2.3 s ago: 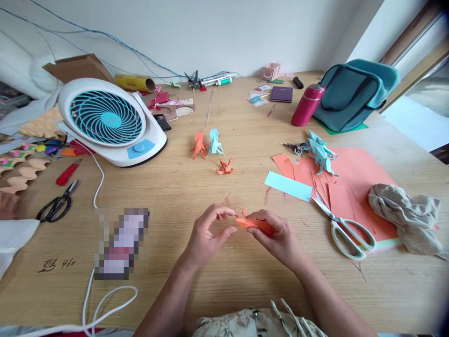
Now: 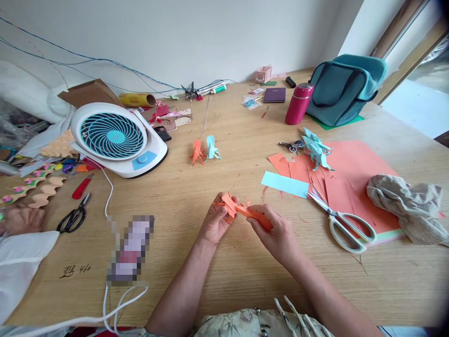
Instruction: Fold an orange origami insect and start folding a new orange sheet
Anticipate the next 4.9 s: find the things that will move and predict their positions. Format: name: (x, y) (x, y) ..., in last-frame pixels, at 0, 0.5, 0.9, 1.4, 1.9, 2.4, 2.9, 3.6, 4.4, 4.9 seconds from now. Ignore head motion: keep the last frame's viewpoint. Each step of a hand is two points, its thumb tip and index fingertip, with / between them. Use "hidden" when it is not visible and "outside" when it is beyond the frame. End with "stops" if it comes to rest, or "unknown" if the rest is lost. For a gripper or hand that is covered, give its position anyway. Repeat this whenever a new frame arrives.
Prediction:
left hand: (227, 207)/(228, 197) (230, 207)/(220, 183) (228, 207)/(220, 184) (229, 211)/(222, 186) (230, 214)/(224, 191) (226, 213)/(221, 193) (225, 212)/(218, 193) (226, 213)/(223, 199) (225, 212)/(224, 194) (236, 218)/(231, 207)

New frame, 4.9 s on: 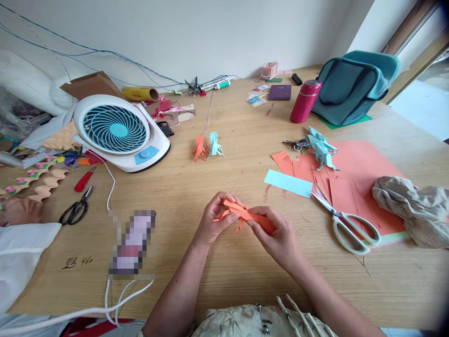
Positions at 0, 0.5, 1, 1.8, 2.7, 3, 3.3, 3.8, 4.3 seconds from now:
left hand: (239, 215)/(234, 204) (237, 217)/(238, 207) (237, 222)/(240, 212) (244, 225)/(235, 185) (242, 210)/(236, 209) (240, 208)/(235, 208) (241, 208)/(237, 206) (236, 206)/(236, 207) (237, 207)/(237, 210)
right hand: (250, 222)/(249, 216) (250, 222)/(252, 218) (251, 226)/(249, 219) (256, 222)/(254, 215) (255, 217)/(254, 211) stops

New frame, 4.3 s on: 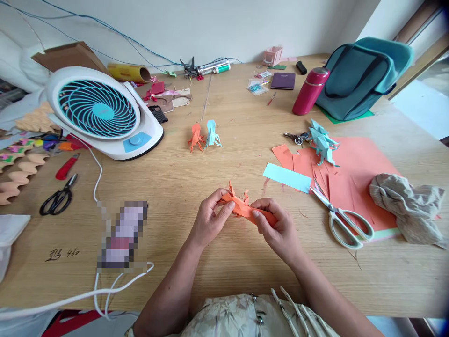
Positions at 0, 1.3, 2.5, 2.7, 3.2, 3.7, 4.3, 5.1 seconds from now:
left hand: (235, 202)/(234, 204) (238, 204)/(240, 202) (236, 199)/(245, 206) (240, 203)/(249, 206) (235, 197)/(243, 203) stops
right hand: (253, 212)/(252, 212) (256, 212)/(255, 210) (259, 205)/(259, 207) (261, 204)/(259, 207) (249, 212)/(251, 200) (251, 212)/(248, 195) (250, 212)/(246, 199) (250, 212)/(248, 203)

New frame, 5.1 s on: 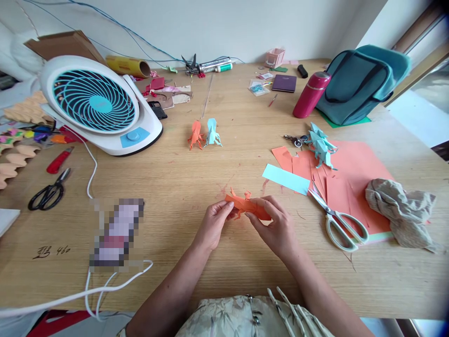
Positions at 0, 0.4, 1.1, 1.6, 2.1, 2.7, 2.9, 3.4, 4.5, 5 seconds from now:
long folded orange paper insect body: (257, 210) (254, 212) (254, 214) (252, 219) (252, 216) (247, 208) (248, 208) (247, 212) (250, 212) (248, 215)
small orange origami piece with legs: (236, 203) (237, 208) (238, 208) (241, 212) (237, 213) (227, 210) (229, 209) (229, 211) stops
left hand: (237, 201)/(242, 206) (238, 217)/(247, 202) (239, 217)/(247, 208) (241, 222)/(250, 212) (241, 221)/(246, 213) (236, 214)/(237, 204) (235, 214)/(237, 204) (237, 215)/(238, 206) (235, 218)/(237, 207) (235, 220)/(238, 210)
right hand: (250, 212)/(248, 203) (245, 217)/(244, 206) (250, 213)/(249, 202) (247, 217)/(248, 212) (251, 214)/(248, 211) (251, 216)/(251, 199) (256, 205)/(253, 201) (252, 211)/(244, 206) (244, 218)/(243, 209) (242, 221)/(240, 213)

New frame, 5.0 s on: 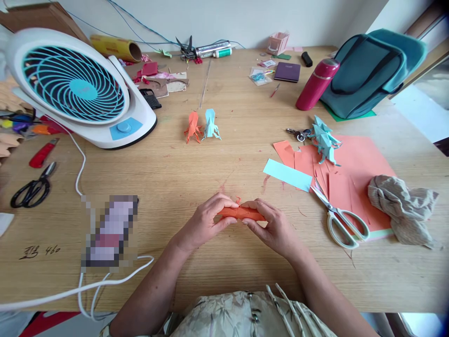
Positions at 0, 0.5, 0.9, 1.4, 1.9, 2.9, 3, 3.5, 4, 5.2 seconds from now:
long folded orange paper insect body: (250, 214) (249, 213) (245, 213) (247, 211) (243, 198) (237, 178) (237, 178) (235, 177) (234, 126) (227, 116)
small orange origami piece with legs: (231, 212) (231, 211) (229, 212) (229, 211) (227, 204) (235, 196) (235, 196) (234, 190) (233, 138) (228, 129)
left hand: (236, 219)/(238, 209) (229, 215)/(237, 207) (229, 216)/(239, 205) (226, 215)/(231, 203) (224, 208)/(227, 202) (213, 201)/(221, 201) (210, 200)/(219, 199) (205, 202)/(214, 202) stops
right hand: (243, 220)/(241, 211) (244, 219)/(239, 208) (239, 221)/(238, 209) (258, 207)/(255, 192) (262, 204)/(259, 193) (250, 201)/(250, 195) (241, 200)/(247, 188) (234, 194)/(252, 172) (233, 139)/(246, 120) (247, 141)/(249, 136)

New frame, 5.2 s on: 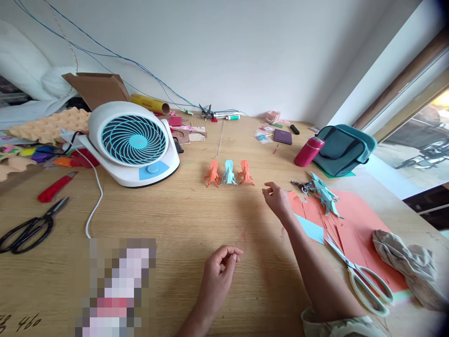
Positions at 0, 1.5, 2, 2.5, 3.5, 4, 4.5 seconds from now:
long folded orange paper insect body: (245, 167) (245, 167) (245, 167) (244, 166) (259, 164) (244, 167) (242, 167)
small orange origami piece with legs: (245, 177) (245, 177) (245, 177) (244, 175) (257, 175) (245, 177) (243, 178)
right hand: (265, 190)/(264, 185) (251, 168)/(253, 165) (249, 165)/(250, 163) (241, 176)/(247, 169) (257, 178)/(262, 168) (243, 177)/(251, 172) (251, 179)/(254, 173)

